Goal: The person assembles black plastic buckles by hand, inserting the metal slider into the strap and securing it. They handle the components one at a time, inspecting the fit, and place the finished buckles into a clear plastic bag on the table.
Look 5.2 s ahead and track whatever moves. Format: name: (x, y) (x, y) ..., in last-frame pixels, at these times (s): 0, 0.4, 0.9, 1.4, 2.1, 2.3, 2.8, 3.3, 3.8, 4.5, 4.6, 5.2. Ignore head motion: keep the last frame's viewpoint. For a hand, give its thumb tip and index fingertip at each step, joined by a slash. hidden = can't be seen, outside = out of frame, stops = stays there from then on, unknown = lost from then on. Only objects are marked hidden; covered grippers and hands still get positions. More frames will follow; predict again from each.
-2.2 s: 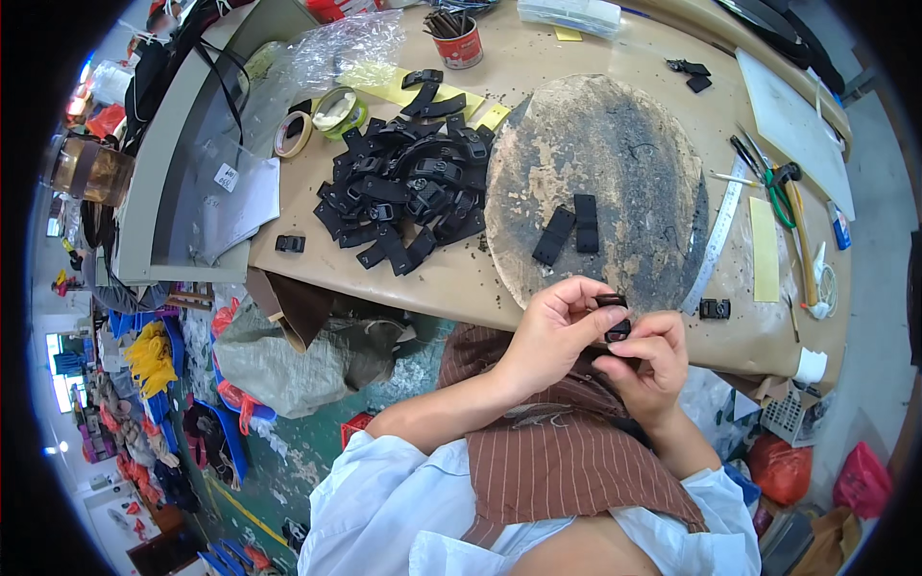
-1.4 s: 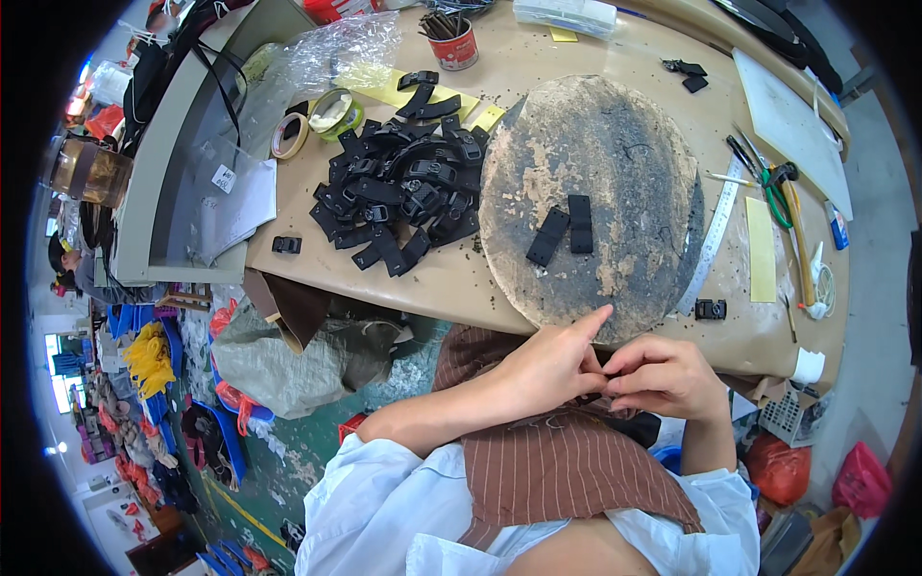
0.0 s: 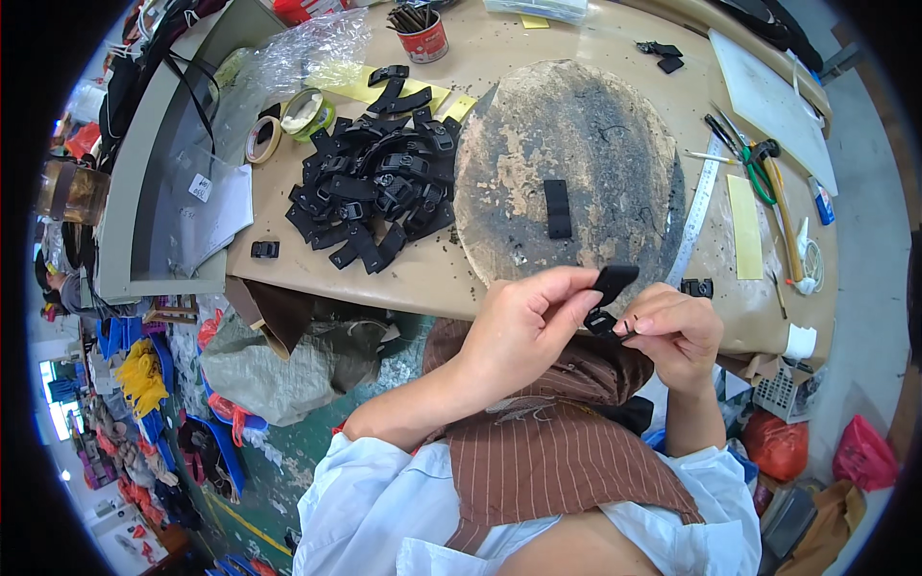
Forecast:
black plastic buckle: (604, 324) (623, 325) (616, 310) (609, 299) (608, 300) (598, 294) hidden hidden hidden hidden hidden hidden
black webbing strap: (612, 282) (619, 303) (616, 304) (597, 293) (595, 294) (588, 282) (334, 174) hidden hidden hidden hidden hidden
black plastic buckle: (697, 288) (697, 288) (697, 288) (697, 288) (697, 288) (697, 288) (709, 280) (615, 302) (595, 307) (612, 348) (616, 359) (645, 306)
left hand: (590, 301)/(595, 281) (602, 321)/(618, 294) (599, 333)/(601, 311) (585, 302)/(581, 280) (584, 297)/(587, 285) (568, 283)/(571, 276) (355, 168)/(321, 159) (600, 301)/(614, 289) (594, 300)/(601, 290) (598, 343)/(604, 331) (600, 344)/(606, 334) (562, 214)/(533, 194)
right hand: (621, 341)/(641, 324) (626, 331)/(639, 309) (627, 314)/(630, 289) (632, 301)/(633, 288) (634, 295)/(629, 287) (617, 302)/(613, 294) (716, 287)/(716, 266) (627, 319)/(626, 282) (605, 331)/(616, 315) (614, 376)/(613, 332) (613, 380)/(612, 339) (657, 340)/(671, 304)

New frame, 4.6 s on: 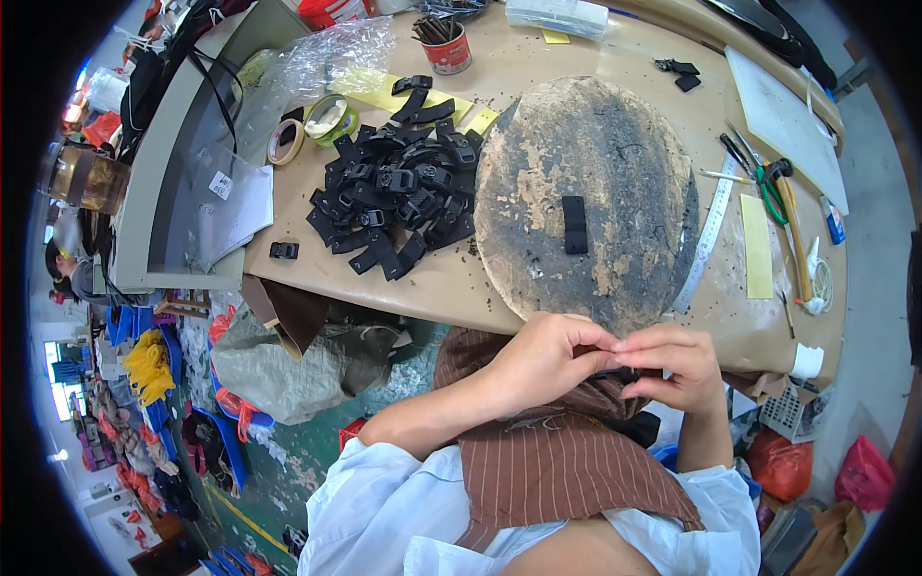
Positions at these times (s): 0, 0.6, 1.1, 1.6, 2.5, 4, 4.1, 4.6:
black plastic buckle: (625, 373) (655, 322) (628, 341) (635, 320) (626, 322) (454, 213) hidden hidden
black webbing strap: (575, 225) (572, 213) (618, 287) (632, 304) (619, 327) (445, 222) hidden hidden
bunch of black buckles with straps: (398, 190) (398, 190) (398, 190) (398, 190) (398, 190) (398, 190) (393, 192) (419, 170)
left hand: (610, 358)/(617, 349) (578, 229)/(550, 209) (602, 288)/(613, 274) (608, 322)/(621, 302) (603, 333)/(603, 322) (430, 231)/(410, 200) (347, 207)/(321, 193) (376, 157)/(361, 143)
right hand: (622, 394)/(622, 354) (666, 356)/(681, 321) (642, 359)/(664, 337) (638, 332)/(651, 314) (636, 326)/(637, 305) (492, 227)/(483, 203) (450, 237)/(420, 148) (443, 199)/(389, 156)

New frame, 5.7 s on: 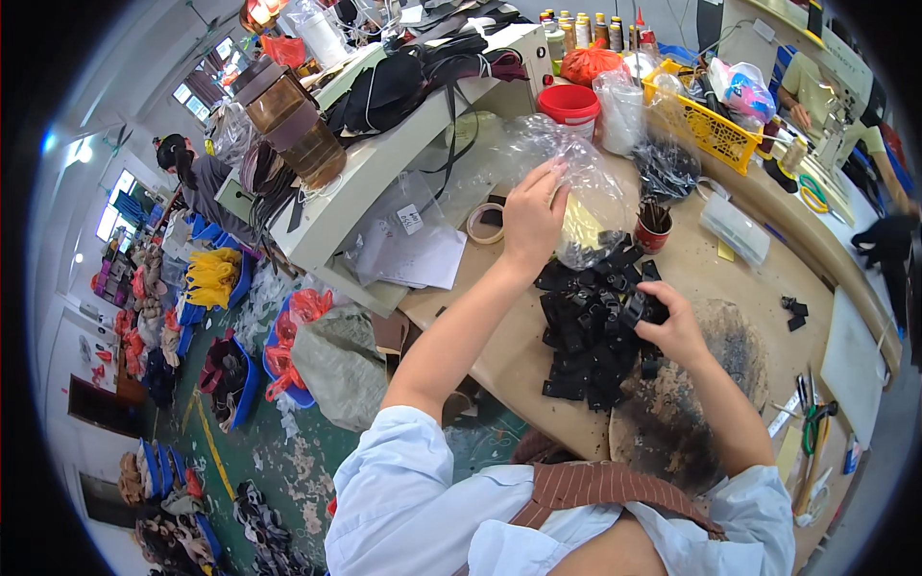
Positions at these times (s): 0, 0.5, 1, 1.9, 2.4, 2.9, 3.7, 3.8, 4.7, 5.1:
bunch of black buckles with straps: (598, 320) (597, 337) (597, 337) (598, 330) (618, 330) (595, 196) (608, 277) (608, 277) (611, 290) (596, 315)
clear plastic bag: (569, 180) (581, 185) (590, 211) (590, 211) (590, 211) (590, 211) (575, 179) stops
left hand: (565, 189)/(561, 167) (563, 245)/(584, 198) (526, 277)/(508, 216) (595, 367)/(592, 301) (621, 368)/(615, 312) (592, 220)/(558, 176) (557, 205)/(543, 182) (567, 245)/(560, 230) (592, 323)/(582, 275) (591, 343)/(582, 274)
right hand: (637, 326)/(638, 291) (617, 211)/(606, 213) (620, 278)/(613, 224) (606, 368)/(599, 304) (625, 372)/(623, 315) (588, 210)/(584, 185) (621, 180)/(610, 168) (629, 172)/(616, 164) (613, 283)/(619, 250) (584, 312)/(586, 278)

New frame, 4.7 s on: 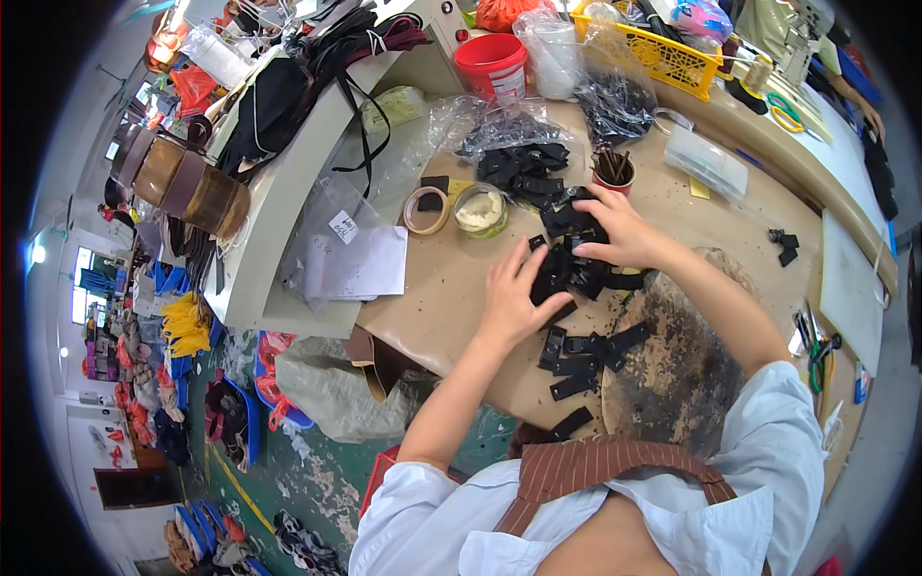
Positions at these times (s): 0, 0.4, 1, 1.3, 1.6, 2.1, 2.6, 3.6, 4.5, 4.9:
bunch of black buckles with straps: (576, 264) (565, 294) (576, 315) (578, 312) (581, 306) (573, 272) (514, 172) (534, 162) (534, 162) (573, 336)
clear plastic bag: (514, 141) (514, 141) (514, 141) (514, 141) (514, 141) (514, 141) (514, 141) (524, 151) (522, 160) (522, 160)
left hand: (563, 299)/(541, 248) (566, 321)/(541, 245) (563, 425)/(540, 353) (581, 385)/(537, 305) (592, 375)/(564, 289) (597, 285)/(566, 237) (510, 134)/(510, 137) (514, 177)/(503, 170) (550, 361)/(523, 277) (568, 414)/(555, 318)
right hand: (579, 251)/(578, 210) (551, 289)/(547, 248) (605, 401)/(589, 322) (602, 344)/(604, 253) (600, 348)/(579, 266) (579, 264)/(582, 247) (513, 132)/(519, 142) (563, 243)/(571, 212) (624, 267)/(619, 235) (609, 369)/(579, 281)

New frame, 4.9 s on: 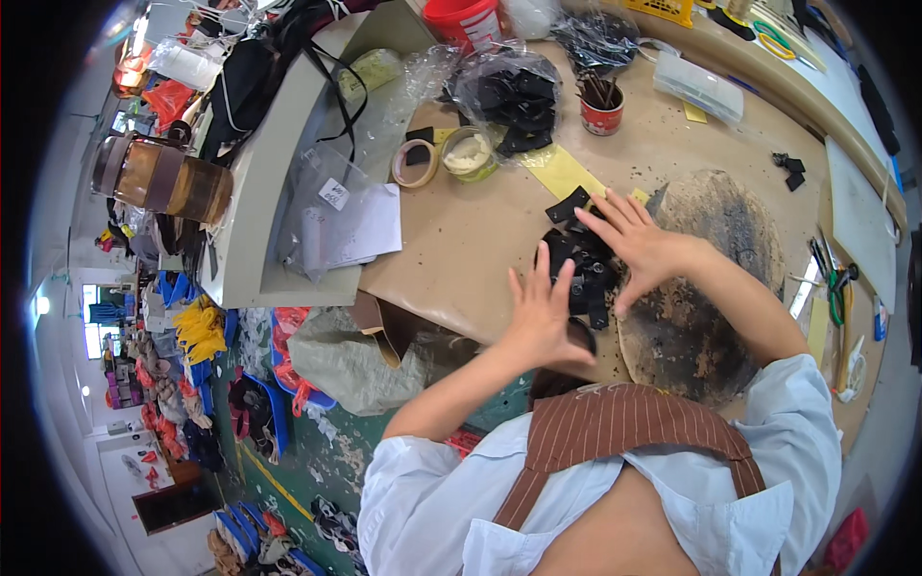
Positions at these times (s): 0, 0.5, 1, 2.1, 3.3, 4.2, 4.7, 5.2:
bunch of black buckles with straps: (583, 266) (588, 271) (554, 174) (523, 102) (496, 83) (695, 253) (730, 280) (774, 299)
clear plastic bag: (506, 98) (506, 98) (506, 98) (506, 98) (490, 77) (712, 235) (731, 287) (794, 312)
left hand: (587, 355)/(563, 251) (588, 303)/(570, 219) (553, 191)/(546, 145) (541, 151)/(528, 115) (433, 67)/(429, 61) (581, 141)/(573, 89) (532, 137)/(536, 123) (770, 342)/(858, 227)
right hand: (626, 304)/(585, 211) (612, 304)/(577, 234) (564, 198)/(542, 145) (593, 315)/(581, 297) (566, 107)/(557, 97) (869, 254)/(865, 237) (836, 378)/(838, 368) (843, 373)/(850, 363)

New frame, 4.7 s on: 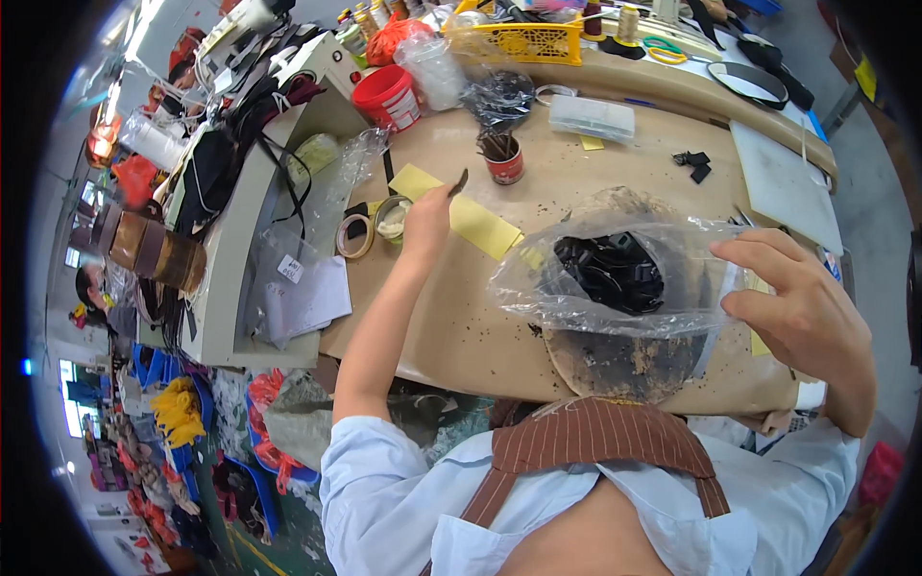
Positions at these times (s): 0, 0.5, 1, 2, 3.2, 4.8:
bunch of black buckles with straps: (611, 269) (646, 268) (640, 313) (628, 372) (642, 243) (788, 445)
clear plastic bag: (612, 274) (673, 273) (539, 227) (579, 352) (644, 246) (793, 453)
left hand: (446, 199)/(449, 187) (618, 291)/(658, 165) (608, 328)/(574, 264) (552, 287)/(544, 290) (613, 277)/(612, 269) (651, 383)/(665, 368)
right hand: (749, 316)/(743, 304) (748, 306)/(748, 292) (565, 361)/(570, 348) (523, 359)/(498, 328) (661, 264)/(625, 259) (806, 502)/(812, 496)

